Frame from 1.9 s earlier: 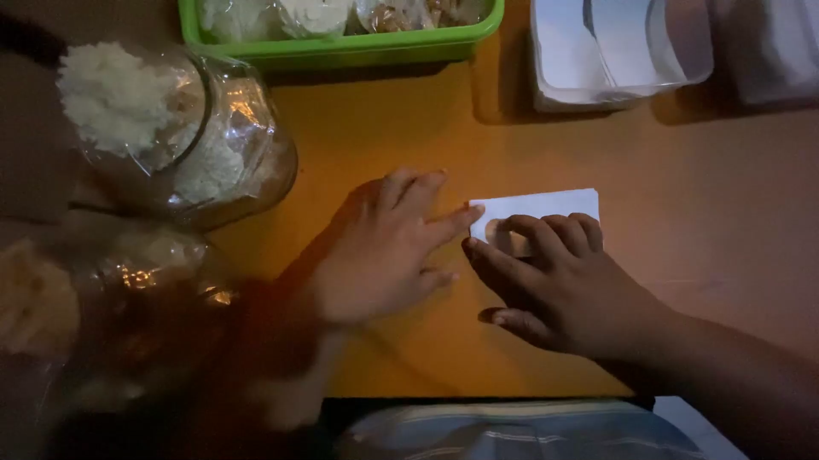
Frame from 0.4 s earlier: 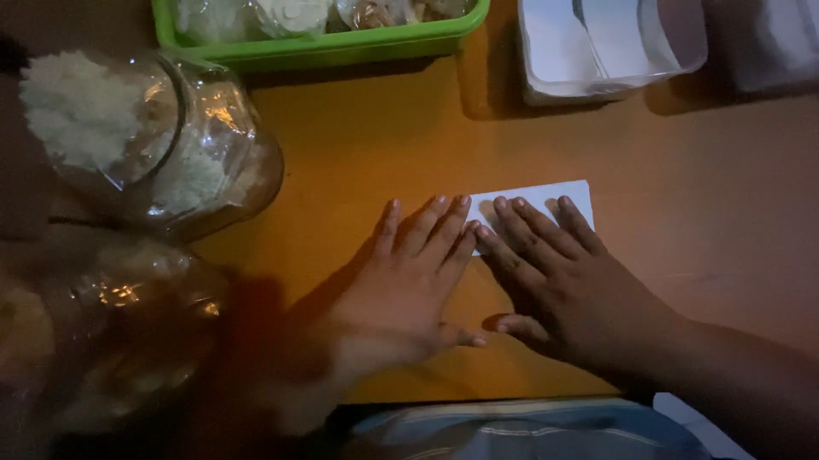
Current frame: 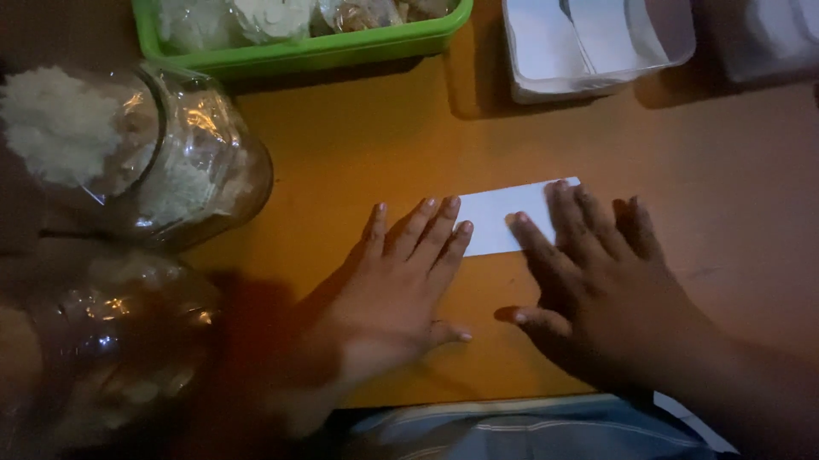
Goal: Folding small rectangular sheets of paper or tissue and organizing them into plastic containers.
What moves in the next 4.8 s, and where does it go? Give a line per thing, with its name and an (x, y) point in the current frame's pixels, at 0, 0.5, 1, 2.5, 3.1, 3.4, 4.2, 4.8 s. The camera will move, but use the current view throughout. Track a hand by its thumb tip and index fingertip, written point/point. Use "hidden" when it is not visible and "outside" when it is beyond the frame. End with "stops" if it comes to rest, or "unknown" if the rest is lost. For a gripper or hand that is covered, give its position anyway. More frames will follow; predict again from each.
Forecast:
white paper napkin: (520, 216) (509, 219) (518, 242) outside (546, 12) outside (532, 29) (552, 47)
left hand: (468, 334)/(469, 225) (470, 254)/(454, 190) (459, 236)/(469, 212) outside outside outside outside outside
right hand: (513, 319)/(515, 218) (544, 245)/(555, 173) (545, 246)/(542, 181) (638, 23)/(639, 21) (612, 53)/(607, 34) (609, 54)/(606, 19) (579, 63)/(579, 58) (658, 49)/(672, 30)

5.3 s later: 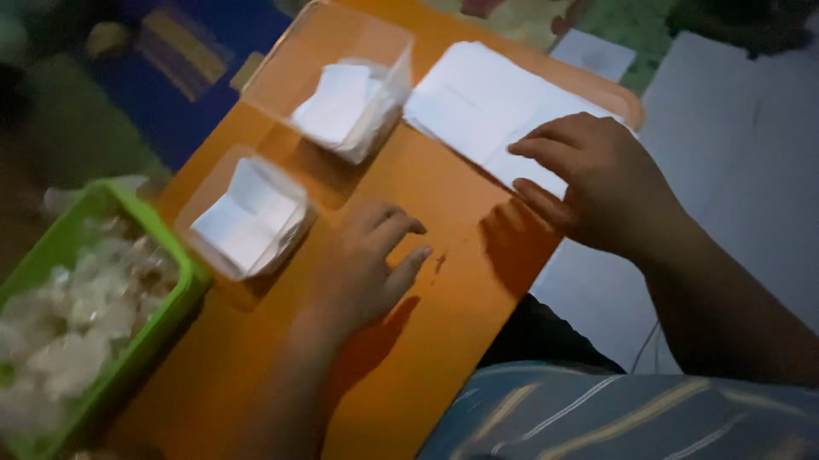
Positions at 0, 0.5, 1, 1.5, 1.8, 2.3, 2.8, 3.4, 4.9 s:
white paper napkin: (512, 124) (514, 128) (517, 124) (517, 127) (518, 126) (519, 127) (517, 130) (500, 152) (313, 360)
left hand: (427, 248)/(418, 237) (516, 209)/(507, 149) (520, 194)/(515, 152) (515, 183)/(515, 151) (519, 183)/(518, 153) (514, 181)/(519, 156) (508, 175)/(510, 137) (417, 178)/(428, 166) (261, 457)/(264, 444)
right hand: (516, 188)/(509, 151) (558, 202)/(556, 166) (567, 185)/(557, 165) (574, 179)/(562, 164) (571, 173)/(561, 162) (525, 212)/(551, 180) (554, 166)/(567, 160) (592, 125)/(599, 121) (381, 307)/(378, 309)

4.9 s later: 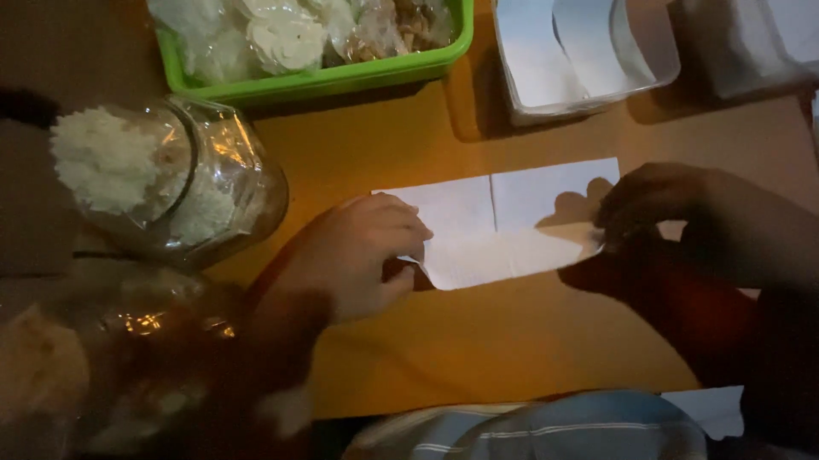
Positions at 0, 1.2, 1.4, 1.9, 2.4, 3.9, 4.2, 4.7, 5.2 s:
white paper napkin: (496, 230) (500, 233) (501, 231) (502, 237) (500, 235) (494, 197) stops
left hand: (404, 272)/(417, 264) (468, 283)/(453, 194) (432, 291)/(416, 190) (401, 312)/(395, 191) (389, 320)/(400, 262) (403, 232)/(387, 228) (403, 234)/(389, 220) (480, 299)/(484, 215) (503, 320)/(490, 224)
right hand: (634, 251)/(610, 245) (540, 273)/(544, 178) (581, 255)/(590, 156) (632, 243)/(615, 167) (594, 262)/(617, 273) (613, 212)/(611, 145) (621, 210)/(613, 136) (607, 210)/(574, 161) (518, 325)/(526, 220)

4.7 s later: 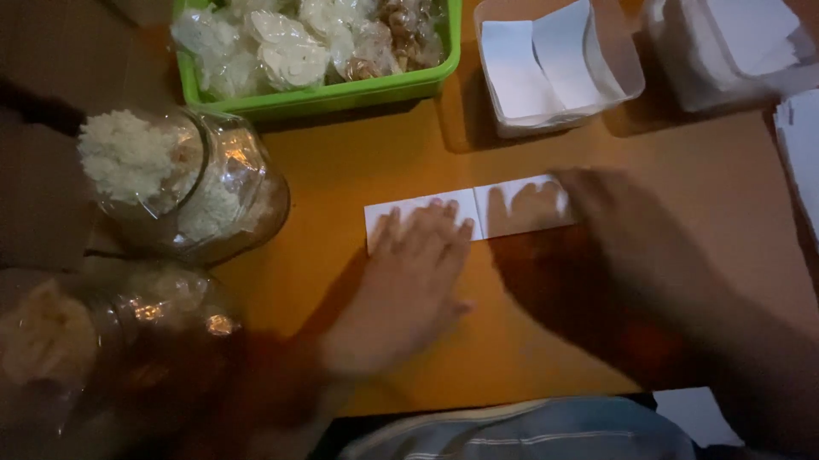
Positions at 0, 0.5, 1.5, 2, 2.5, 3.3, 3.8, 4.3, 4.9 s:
white paper napkin: (477, 213) (479, 212) (478, 213) (475, 217) (462, 227) (508, 229) (512, 231) (505, 233) (505, 233)
left hand: (467, 307)/(469, 225) (490, 327)/(475, 234) (466, 301)/(422, 213) (395, 235)/(376, 217) (408, 216)/(401, 193) (447, 252)/(440, 240) (449, 254)/(439, 240) (455, 259)/(443, 238) (447, 304)/(453, 228)
right hand: (583, 220)/(551, 175) (503, 330)/(508, 229) (509, 293)/(516, 194) (516, 253)/(499, 234) (503, 278)/(482, 234) (491, 299)/(449, 256) (596, 260)/(570, 248) (511, 308)/(478, 239) (472, 335)/(449, 259)

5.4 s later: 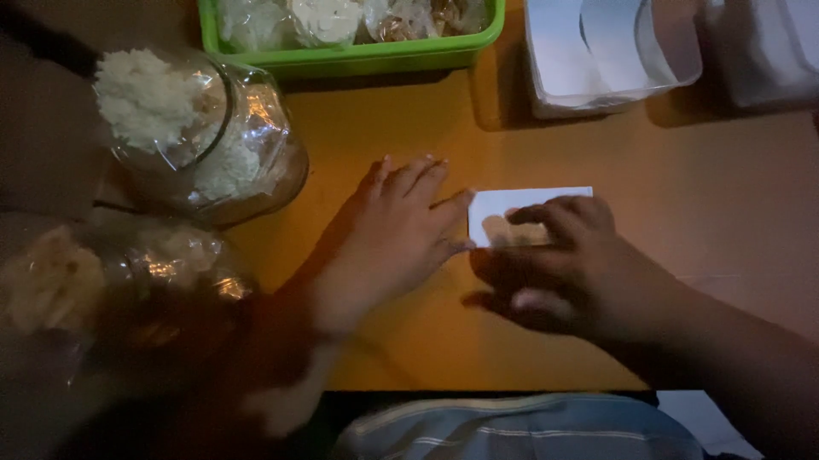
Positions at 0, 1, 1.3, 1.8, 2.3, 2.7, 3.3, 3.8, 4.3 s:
white paper napkin: (530, 216) (541, 212) (560, 144) (701, 6) (658, 11) (645, 17) (642, 41) (643, 41) (638, 49)
left hand: (469, 244)/(468, 193) (498, 205)/(492, 196) (511, 118)/(504, 108) outside outside outside outside (627, 10)/outside (621, 37)/(630, 7)
right hand: (503, 317)/(480, 273) (556, 213)/(583, 175) (573, 214)/(600, 164) (685, 106)/(739, 46) (635, 111)/(676, 55) (630, 123)/(664, 57) (640, 120)/(655, 82) (639, 127)/(649, 83) (658, 130)/(660, 82)

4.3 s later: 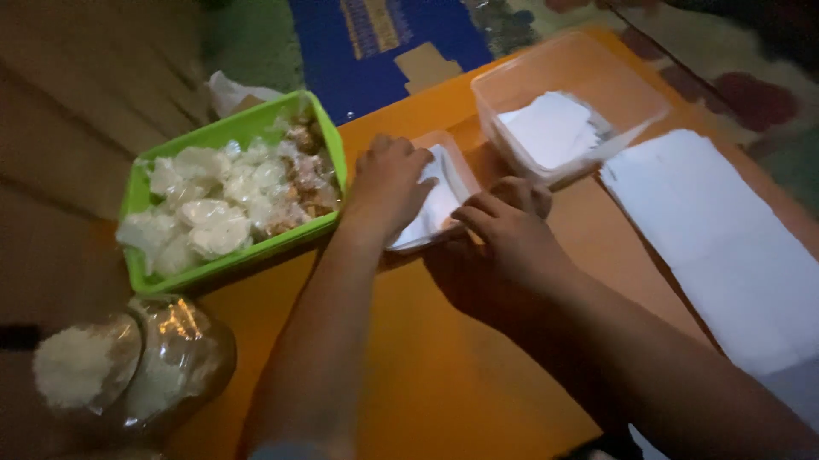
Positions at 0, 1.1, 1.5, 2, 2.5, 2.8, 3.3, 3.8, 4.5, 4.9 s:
white paper napkin: (714, 245) (714, 245) (721, 236) (719, 234) (728, 237) (729, 235) (736, 235) (734, 237) (734, 281) (656, 281)
left hand: (431, 182)/(429, 162) (724, 301)/(713, 252) (717, 301)/(706, 251) (704, 289)/(706, 245) (698, 277)/(709, 261) (703, 269)/(710, 258) (707, 264)/(714, 257) (703, 259)/(709, 253) (655, 228)/(677, 225) (523, 268)/(556, 260)
right hand: (472, 240)/(453, 213) (711, 314)/(758, 266) (721, 310)/(722, 285) (735, 306)/(722, 283) (706, 322)/(731, 286) (719, 327)/(738, 307) (766, 338)/(773, 297) (806, 328)/(789, 307) outside (797, 320)/(802, 301)

